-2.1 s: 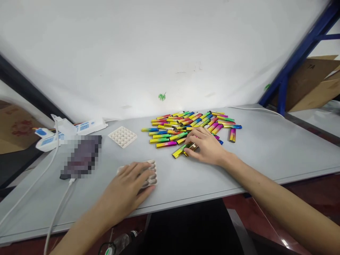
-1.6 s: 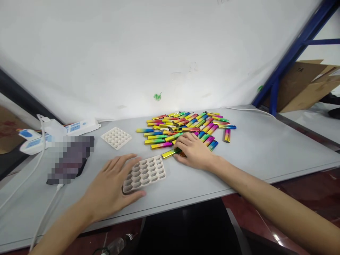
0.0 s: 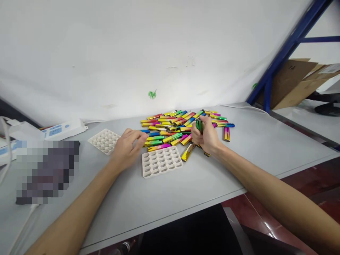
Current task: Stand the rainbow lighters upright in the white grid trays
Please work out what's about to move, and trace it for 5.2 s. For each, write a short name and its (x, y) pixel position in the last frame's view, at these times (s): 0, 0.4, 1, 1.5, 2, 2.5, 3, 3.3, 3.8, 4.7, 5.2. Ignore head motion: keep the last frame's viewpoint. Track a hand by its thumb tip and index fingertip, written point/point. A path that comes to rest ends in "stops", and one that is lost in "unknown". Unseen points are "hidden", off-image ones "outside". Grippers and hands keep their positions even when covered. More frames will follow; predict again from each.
green and gold lighter: (200, 127) (198, 129) (192, 129) (148, 149) (144, 149) stops
magenta and gold lighter: (159, 147) (159, 147) (159, 147) (152, 148) (145, 148) (145, 137) (166, 128) (172, 128) (176, 132) (172, 133) (153, 145)
green and gold lighter: (152, 143) (152, 143) (152, 143) (152, 143) (152, 143) (152, 143) (152, 143) (152, 143) (147, 145) (142, 146) (140, 142)
left hand: (145, 135)/(148, 139) (148, 138)/(148, 140) (140, 145)/(150, 143) (134, 146)/(148, 151) (139, 153)/(143, 148) (137, 141)/(140, 139) (139, 145)/(147, 138) (141, 148)/(146, 146) (142, 149)/(145, 144) (140, 147)/(142, 144) (138, 141)/(139, 145)
right hand: (198, 114)/(201, 131) (195, 116)/(199, 134) (193, 117)/(190, 135) (144, 147)/(150, 144) (140, 151)/(144, 147) (156, 138)/(154, 135) (168, 121)/(172, 126) (171, 114)/(169, 128) (172, 120)/(176, 135) (169, 120)/(166, 137) (151, 143)/(156, 140)

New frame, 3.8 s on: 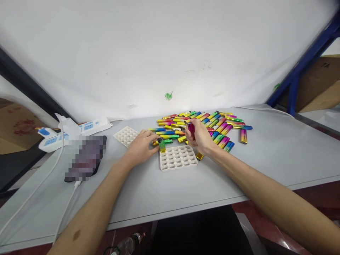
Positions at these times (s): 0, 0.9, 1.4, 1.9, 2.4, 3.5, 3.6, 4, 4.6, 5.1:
magenta and gold lighter: (192, 131) (188, 132) (171, 142) stops
green and gold lighter: (163, 142) (159, 142) (158, 139) (159, 131) (173, 128) (190, 129) (190, 130) (185, 132) (175, 143) (176, 143)
green and gold lighter: (168, 137) (168, 137) hidden hidden hidden hidden hidden (160, 133) stops
left hand: (159, 146)/(161, 141) (157, 144)/(159, 141) (155, 138)/(156, 142) (154, 131)/(157, 134) (160, 133)/(166, 127) (157, 142)/(160, 140) (156, 141)/(160, 139) (156, 136)/(158, 138) (155, 134)/(156, 138) (155, 133)/(158, 137)
right hand: (189, 119)/(192, 134) (187, 119)/(183, 135) (170, 140)/(173, 137) (175, 132)/(172, 135) (179, 124)/(180, 125) (189, 116)/(192, 135) (187, 118)/(192, 135) (184, 120)/(180, 133) (172, 137)/(175, 134) (175, 133)/(177, 139)

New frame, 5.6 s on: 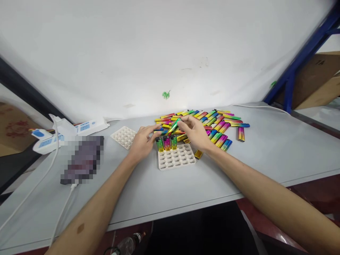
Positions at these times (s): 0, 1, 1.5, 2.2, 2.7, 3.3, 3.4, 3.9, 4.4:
green and gold lighter: (173, 127) (189, 127) (188, 129) (180, 140) stops
blue and gold lighter: hidden hidden (156, 136) (152, 133) (156, 134) (162, 132) (166, 131) (191, 120) (199, 127)
blue and gold lighter: (160, 130) (160, 130) (160, 130) (160, 130) hidden hidden hidden (156, 130) (155, 139)
left hand: (158, 133)/(162, 126) (154, 143)/(158, 140) (153, 138)/(156, 138) (149, 138)/(154, 132) (153, 139)/(158, 132) (152, 139)/(161, 131) (153, 140)/(163, 131) (150, 140)/(156, 127) (155, 142)/(160, 138)
right hand: (177, 122)/(178, 124) (188, 114)/(189, 133) (189, 114)/(183, 129) (177, 132)/(180, 132) (181, 130)/(183, 136) (178, 126)/(174, 127) (173, 130)/(170, 127) (189, 112)/(191, 117) (195, 115)/(199, 132)

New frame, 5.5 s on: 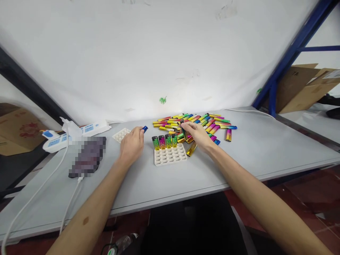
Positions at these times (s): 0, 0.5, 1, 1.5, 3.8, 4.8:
blue and gold lighter: (183, 132) (180, 139) stops
blue and gold lighter: (143, 130) (140, 131) (151, 133) (161, 133) (191, 127) (155, 145)
left hand: (142, 131)/(143, 130) (140, 134)/(140, 128) (150, 137)/(156, 132) (151, 141)/(160, 132) (148, 141)/(156, 137) (154, 154)/(156, 151)
right hand: (182, 124)/(181, 130) (177, 132)/(180, 132) (183, 126)/(180, 132) (178, 133)/(170, 131) (194, 114)/(189, 129) (160, 150)/(160, 144)

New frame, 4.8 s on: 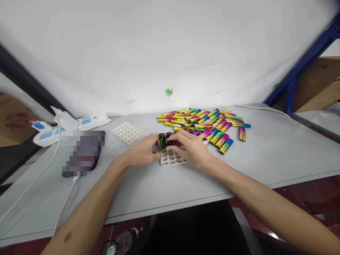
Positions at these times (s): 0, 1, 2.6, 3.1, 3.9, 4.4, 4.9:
white grid tray: (177, 155) (178, 154) (177, 156) (177, 155) (177, 156) (184, 159) (183, 161)
silver and gold lighter: hidden (204, 148) hidden (207, 125) (205, 124) (186, 140) (177, 143)
left hand: (160, 152)/(161, 148) (168, 149)/(163, 144) (171, 143)/(164, 142) (170, 145)/(164, 144) (174, 153)/(168, 143) (182, 158)/(175, 147) (181, 154)/(176, 149)
right hand: (168, 148)/(168, 142) (211, 146)/(201, 143) unknown

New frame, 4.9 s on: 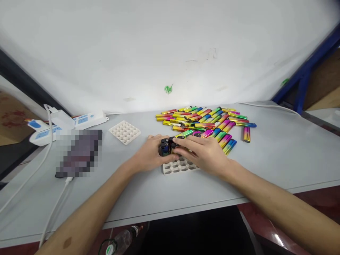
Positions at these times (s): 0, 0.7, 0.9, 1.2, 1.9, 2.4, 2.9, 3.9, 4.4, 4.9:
white grid tray: (181, 163) (172, 156) (172, 156) (172, 156) (172, 155) (172, 162) (172, 162) (172, 162) (174, 160) (176, 164)
silver and gold lighter: (173, 145) (164, 143) stops
magenta and gold lighter: hidden (201, 137) (204, 135) (196, 134) (205, 128) (205, 129) (208, 131) (207, 130) (202, 132) (178, 147)
left hand: (179, 156)/(174, 150) (168, 148)/(162, 142) (169, 150)/(163, 140) (168, 152)/(163, 141) (167, 152)/(155, 145) (168, 157)/(160, 149) (167, 158)/(162, 149) (167, 158)/(161, 150) (169, 156)/(161, 147) (174, 158)/(166, 150)
right hand: (176, 151)/(172, 144) (200, 127)/(214, 131) (194, 137)/(212, 132) (194, 135)/(201, 127) (203, 117)/(202, 126) (204, 111)/(200, 130) (202, 117)/(210, 136) (203, 114)/(207, 134) (199, 136)/(201, 137) (176, 153)/(181, 140)

